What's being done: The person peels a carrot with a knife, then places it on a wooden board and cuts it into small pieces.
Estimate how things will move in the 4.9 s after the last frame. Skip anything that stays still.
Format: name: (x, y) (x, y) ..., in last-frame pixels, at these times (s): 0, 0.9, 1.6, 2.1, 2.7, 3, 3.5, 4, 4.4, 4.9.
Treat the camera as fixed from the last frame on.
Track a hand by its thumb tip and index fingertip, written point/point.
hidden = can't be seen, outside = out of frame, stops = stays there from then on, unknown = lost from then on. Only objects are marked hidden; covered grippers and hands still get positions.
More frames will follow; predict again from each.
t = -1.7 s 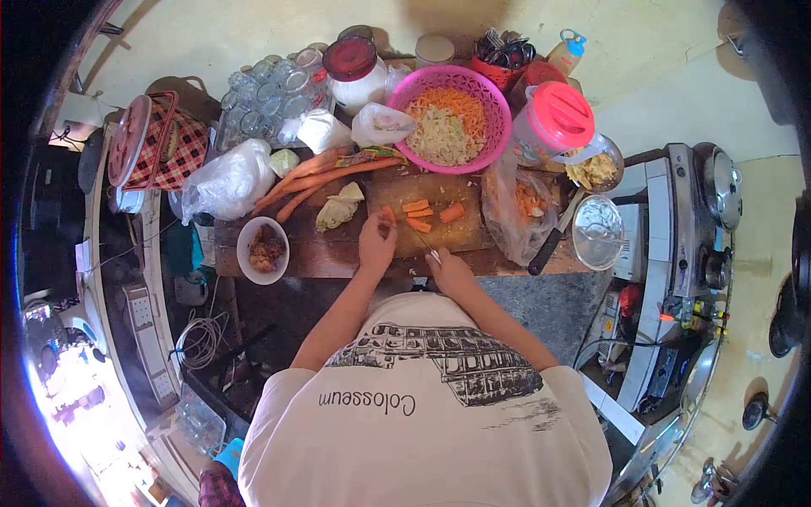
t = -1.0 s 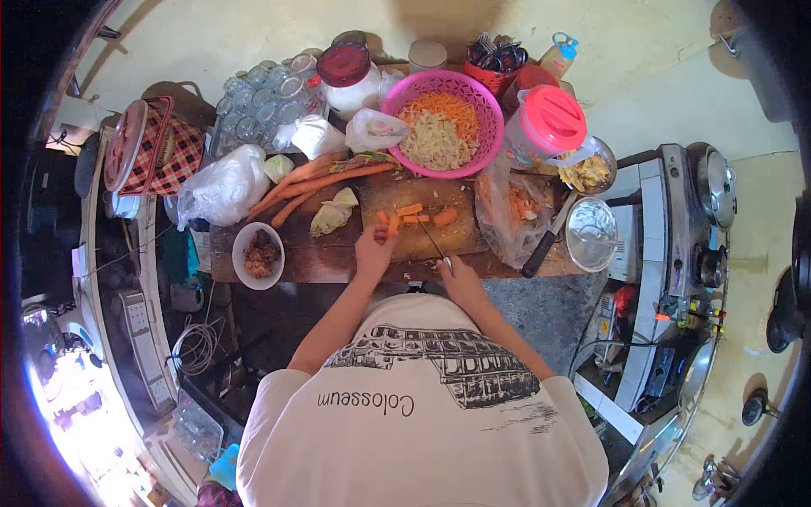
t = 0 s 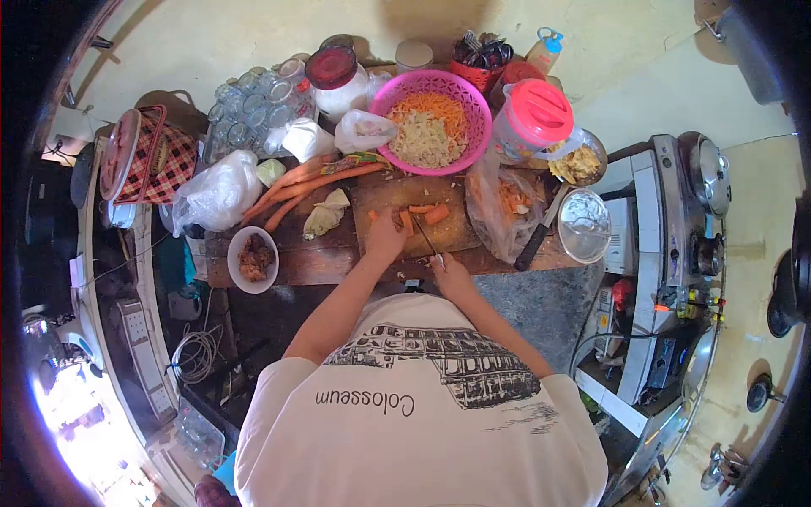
right hand: (433, 258)/(440, 261) (435, 258)/(439, 258) (426, 258)/(433, 262) stops

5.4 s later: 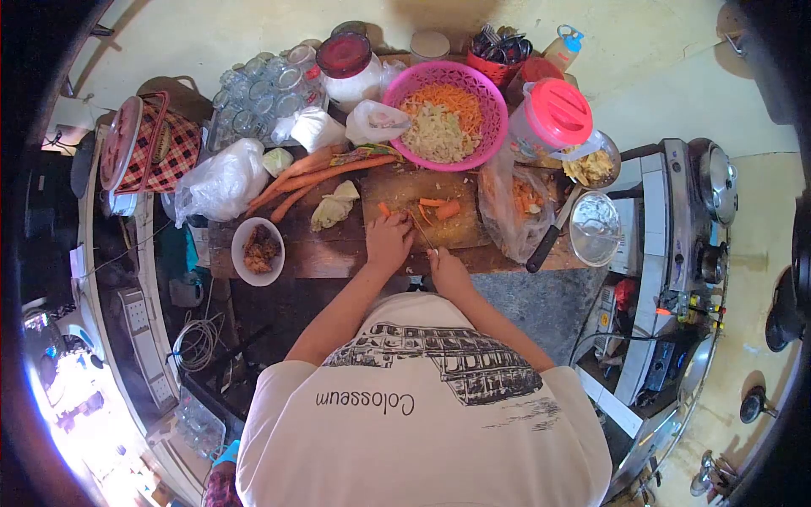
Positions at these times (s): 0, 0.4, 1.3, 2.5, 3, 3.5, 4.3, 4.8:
kitchen knife: (423, 238) (422, 234) (430, 241) (428, 243) (426, 237) (427, 241) (430, 242) (431, 254)
carrot slice: hidden hidden (397, 223) (407, 226) (411, 223) (415, 226) (419, 225) (432, 223)
left hand: (412, 234)/(410, 223) (410, 233)/(409, 225) (389, 209)/(384, 203) (411, 232)/(408, 218) (411, 228)/(408, 224) (407, 228)/(404, 224) (407, 226)/(402, 224) (427, 205)/(427, 196)
right hand: (430, 251)/(439, 259) (429, 248)/(438, 254) (438, 253)/(447, 260) (439, 256)/(448, 263) (437, 252)/(447, 258) (438, 256)/(448, 262) (440, 255)/(451, 259) (441, 264)/(453, 269)

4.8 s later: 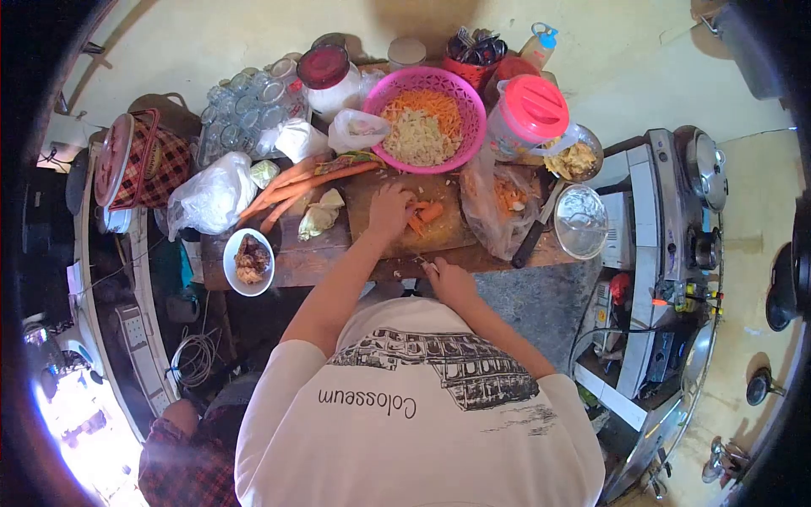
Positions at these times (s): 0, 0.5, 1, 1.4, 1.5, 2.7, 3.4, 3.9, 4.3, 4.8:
kitchen knife: (417, 256) (422, 237) (419, 245) (410, 240) (410, 240) (411, 241) (406, 240) (413, 244) stops
carrot slice: (418, 205) (402, 225) (396, 226) (399, 230) (399, 230) (397, 227) (397, 227) (403, 223) stops
left hand: (410, 208)/(410, 199) (390, 228)/(391, 221) (395, 234)/(391, 220) (398, 238)/(392, 224) (398, 238)/(392, 226) (397, 238)/(392, 229) (395, 239)/(391, 231) (387, 234)/(380, 223) stops
right hand: (427, 266)/(440, 270) (432, 249)/(441, 254) (429, 256)/(437, 264) (422, 254)/(429, 261) stops

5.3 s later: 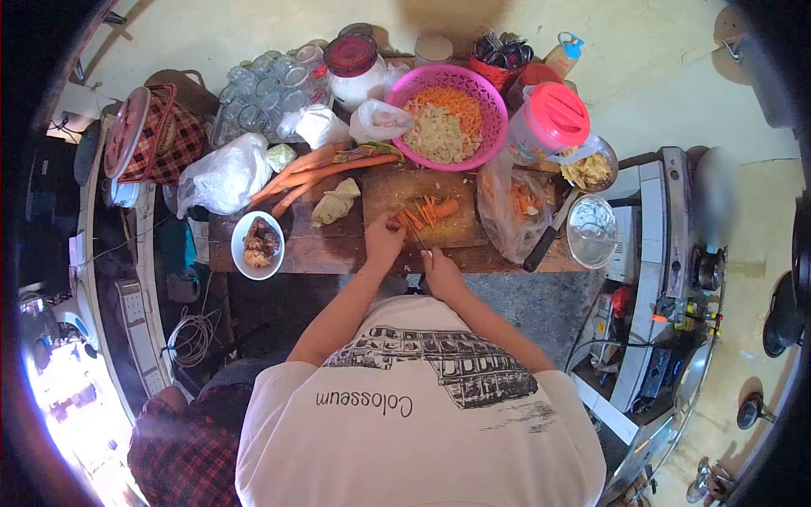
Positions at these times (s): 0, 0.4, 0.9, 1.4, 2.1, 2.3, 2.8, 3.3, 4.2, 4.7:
kitchen knife: (418, 238) (415, 235) (414, 239) (414, 235) (415, 238) (411, 236) (413, 238) (413, 238) (426, 240) (475, 237)
left hand: (403, 227)/(396, 214) (401, 226)/(397, 213) (399, 225)/(397, 216) (398, 226)/(397, 217) (399, 226)/(396, 217) (397, 226)/(394, 216) (397, 224)/(396, 218) (396, 225)/(394, 218) (399, 222)/(396, 214) (435, 219)/(433, 198)
right hand: (424, 252)/(433, 259) (422, 249)/(430, 254) (423, 251)/(431, 257) (421, 248)/(431, 255) (422, 251)/(432, 258) (417, 249)/(428, 254) (422, 248)/(430, 254) (419, 251)/(430, 257) (434, 248)/(444, 253) (477, 248)/(477, 255)

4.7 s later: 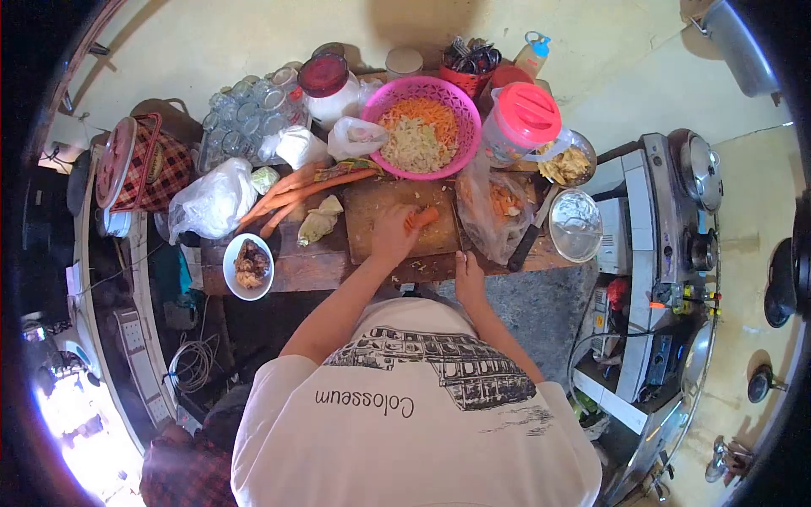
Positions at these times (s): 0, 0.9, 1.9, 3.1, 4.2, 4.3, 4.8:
kitchen knife: (457, 242) (445, 230) (452, 220) (446, 225) (453, 239) (453, 235) (454, 244)
thick carrot chunk: (426, 217) (453, 205) (468, 212) (470, 211) (472, 224) (475, 226) (476, 232)
left hand: (416, 228)/(413, 208) (442, 200)/(453, 195) (456, 207)/(470, 200) (461, 207)/(469, 197) (461, 213)/(469, 206) (461, 216)/(469, 207) (467, 221)/(473, 208)
right hand: (460, 252)/(462, 260) (468, 247)/(472, 212) (482, 248)/(486, 217) (479, 251)/(489, 219) (482, 262)/(503, 210) (483, 259)/(503, 211) (485, 268)/(505, 214)

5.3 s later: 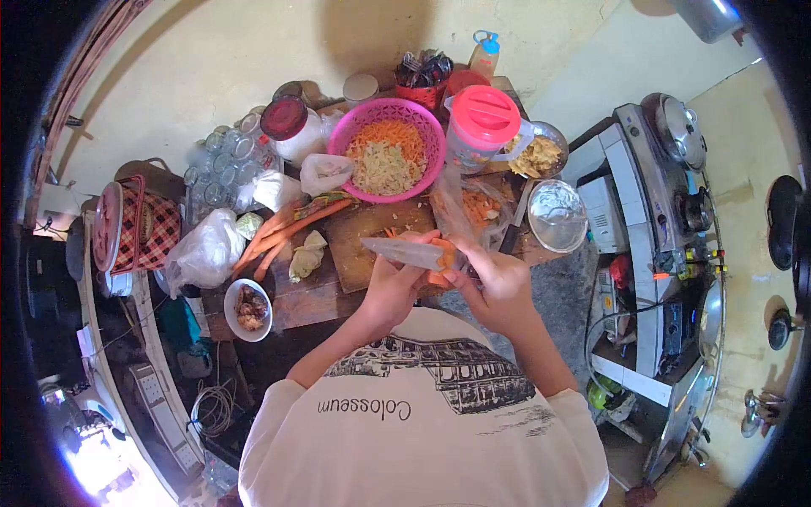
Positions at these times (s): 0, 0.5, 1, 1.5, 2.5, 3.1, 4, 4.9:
kitchen knife: (413, 253) (471, 196) (438, 246) (433, 256) (453, 222) (445, 243) (451, 237) (456, 239)
thick carrot chunk: (441, 259) (449, 233) (456, 223) (453, 232) (452, 252) (468, 230) (467, 239) (469, 228)
left hand: (427, 251)/(434, 237) (438, 226)/(449, 212) (441, 215)/(449, 206) (437, 225)/(446, 214) (438, 241)/(450, 230) (449, 227)/(457, 214) (453, 235)/(459, 215) (450, 229)/(467, 217)
right hand: (449, 275)/(457, 236) (491, 226)/(500, 194) (475, 265)/(475, 221) (470, 277)/(473, 234) (486, 251)/(489, 217) (478, 266)/(488, 215) (482, 264)/(488, 221) (486, 263)/(490, 219)

